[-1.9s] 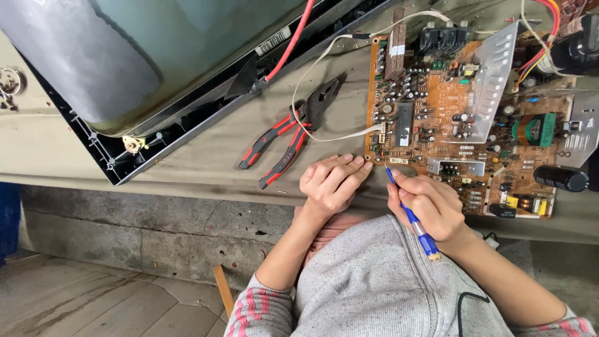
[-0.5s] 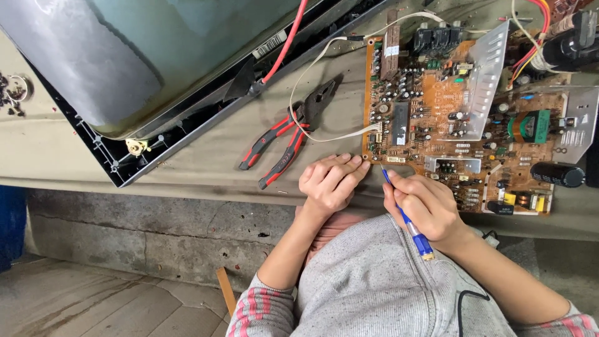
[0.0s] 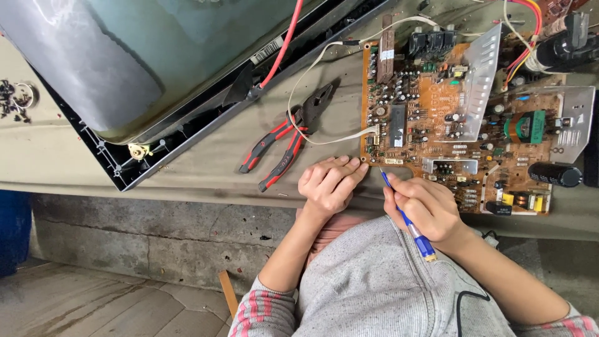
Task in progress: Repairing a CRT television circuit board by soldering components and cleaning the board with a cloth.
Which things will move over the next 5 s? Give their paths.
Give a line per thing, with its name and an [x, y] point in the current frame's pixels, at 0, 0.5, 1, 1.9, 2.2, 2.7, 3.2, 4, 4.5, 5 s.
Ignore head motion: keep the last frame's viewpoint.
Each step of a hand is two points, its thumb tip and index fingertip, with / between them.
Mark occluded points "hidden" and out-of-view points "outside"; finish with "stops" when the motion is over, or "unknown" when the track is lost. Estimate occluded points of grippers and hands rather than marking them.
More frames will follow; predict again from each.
right hand: [387, 187]/[399, 203] [383, 185]/[395, 201] [383, 187]/[393, 200] [381, 189]/[389, 200] [383, 185]/[390, 195] [386, 189]/[396, 204] stops

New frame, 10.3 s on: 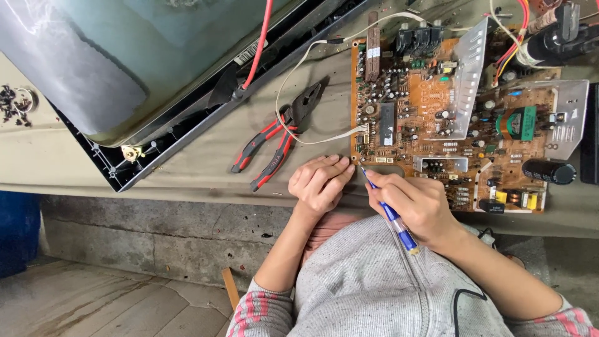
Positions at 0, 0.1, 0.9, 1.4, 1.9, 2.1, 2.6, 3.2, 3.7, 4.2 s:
blue tester screwdriver: [387, 209] [389, 210] [395, 211] [395, 211] [392, 210] [391, 211] [396, 215] [395, 210] [397, 212] [403, 216]
right hand: [371, 186]/[380, 199] [372, 187]/[380, 201] [377, 186]/[386, 199] [375, 185]/[384, 200] [372, 182]/[384, 200] [373, 182]/[385, 199] [375, 190]/[385, 205] [375, 182]/[382, 195] [380, 181]/[387, 198] [388, 184]/[393, 200]

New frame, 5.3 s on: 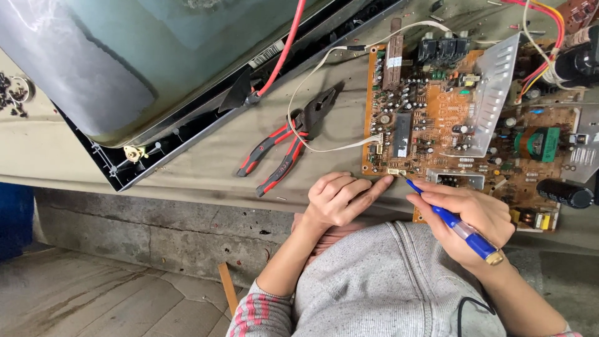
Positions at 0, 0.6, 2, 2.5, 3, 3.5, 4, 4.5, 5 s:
blue tester screwdriver: [449, 218] [431, 226] [449, 230] [454, 206] [453, 194] [451, 196] [449, 193] [448, 190] [446, 166]
left hand: [380, 182]/[387, 181] [374, 180]/[389, 175] [376, 179]/[391, 176] [379, 175]/[383, 178] [370, 174]/[380, 176] stops
right hand: [407, 198]/[428, 198] [399, 203]/[414, 197] [413, 203]/[427, 205] [414, 180]/[428, 185] [403, 177]/[415, 176] [402, 177]/[413, 176] [401, 175]/[418, 178] [395, 175]/[414, 178] [396, 162]/[414, 164]

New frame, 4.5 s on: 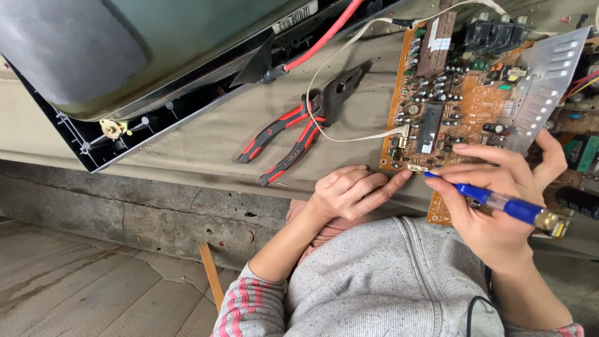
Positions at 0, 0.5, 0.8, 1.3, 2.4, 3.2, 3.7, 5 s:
blue tester screwdriver: [487, 197] [490, 170] [488, 166] [498, 192] [489, 183] [493, 186] [493, 189] [478, 182]
left hand: [389, 174]/[406, 176] [394, 174]/[405, 175] [396, 172]/[405, 176] [396, 172]/[406, 174] [398, 171]/[402, 176] [403, 171]/[394, 181] [401, 172]/[394, 182] [395, 173]/[402, 177]
right hand: [425, 174]/[447, 180] [429, 160]/[451, 165] [429, 160]/[451, 162] [442, 170]/[456, 182] [427, 169]/[448, 175] [433, 167]/[454, 178] [434, 169]/[458, 178] [422, 165]/[440, 174]

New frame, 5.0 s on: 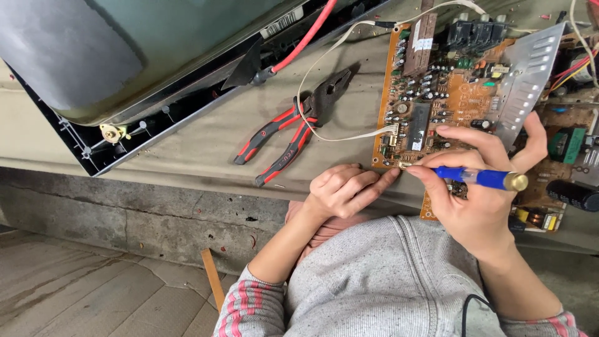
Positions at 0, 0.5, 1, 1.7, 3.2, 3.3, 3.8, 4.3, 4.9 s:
blue tester screwdriver: [463, 175] [469, 180] [467, 180] [460, 179] [498, 257] [510, 247] [469, 171] [464, 172] [458, 175]
left hand: [385, 169]/[392, 173] [389, 168]/[390, 175] [388, 170]/[390, 176] [387, 169]/[392, 173] [392, 174]/[412, 172] [393, 172]/[412, 172] [391, 179]/[399, 177] [392, 174]/[392, 178] [392, 173]/[394, 175]
right hand: [410, 161]/[427, 169] [422, 166]/[430, 165] [419, 168]/[426, 166] [409, 163]/[424, 165] [448, 222]/[465, 224] [448, 219]/[478, 215] [425, 167]/[445, 162] [434, 156]/[442, 161] [431, 158]/[434, 163]

